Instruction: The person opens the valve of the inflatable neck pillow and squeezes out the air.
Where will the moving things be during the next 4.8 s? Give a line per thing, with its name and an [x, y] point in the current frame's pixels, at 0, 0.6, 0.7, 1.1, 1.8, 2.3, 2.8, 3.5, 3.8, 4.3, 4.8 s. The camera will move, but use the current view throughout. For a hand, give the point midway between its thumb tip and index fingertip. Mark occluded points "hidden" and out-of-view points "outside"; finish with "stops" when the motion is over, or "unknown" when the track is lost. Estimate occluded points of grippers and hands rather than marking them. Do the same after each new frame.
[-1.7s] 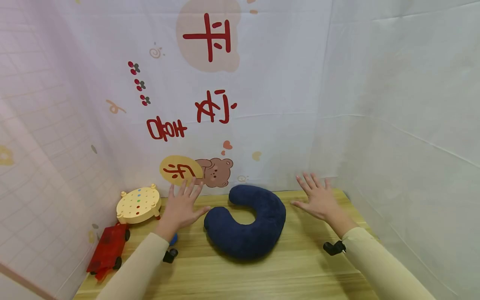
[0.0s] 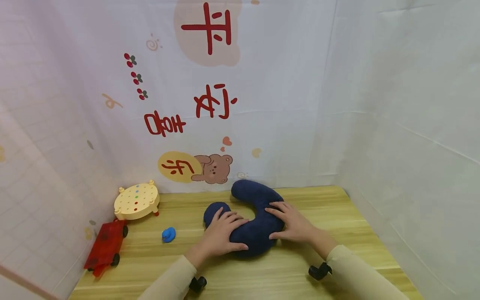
left hand: [248, 236] [232, 227] [233, 229] [250, 235] [243, 232] stops
right hand: [267, 225] [263, 237] [264, 233] [266, 225] [264, 231] [290, 239] [289, 242] [293, 244] [288, 249] [274, 254] [263, 256]

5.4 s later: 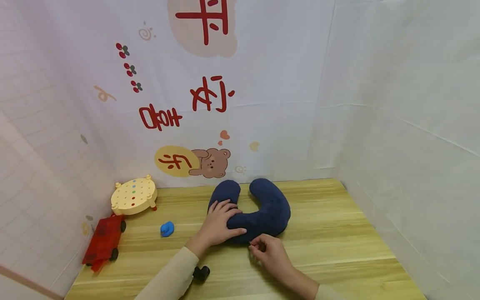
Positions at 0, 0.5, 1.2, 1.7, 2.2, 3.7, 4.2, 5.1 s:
left hand: [244, 224] [243, 223] [233, 218] [236, 217] [237, 217] [236, 216] [236, 216] [248, 226]
right hand: [250, 250] [244, 248] [245, 247] [242, 249] [233, 251] [222, 246] [257, 228] [263, 227]

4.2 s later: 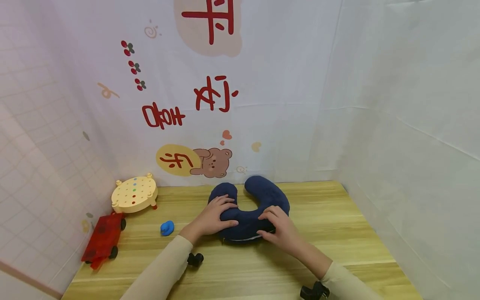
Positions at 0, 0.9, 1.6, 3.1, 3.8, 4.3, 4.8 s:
left hand: [237, 216] [249, 226] [252, 229] [250, 217] [252, 218] [255, 226] [255, 226]
right hand: [258, 229] [264, 228] [259, 229] [263, 218] [260, 214] [261, 215] [256, 228]

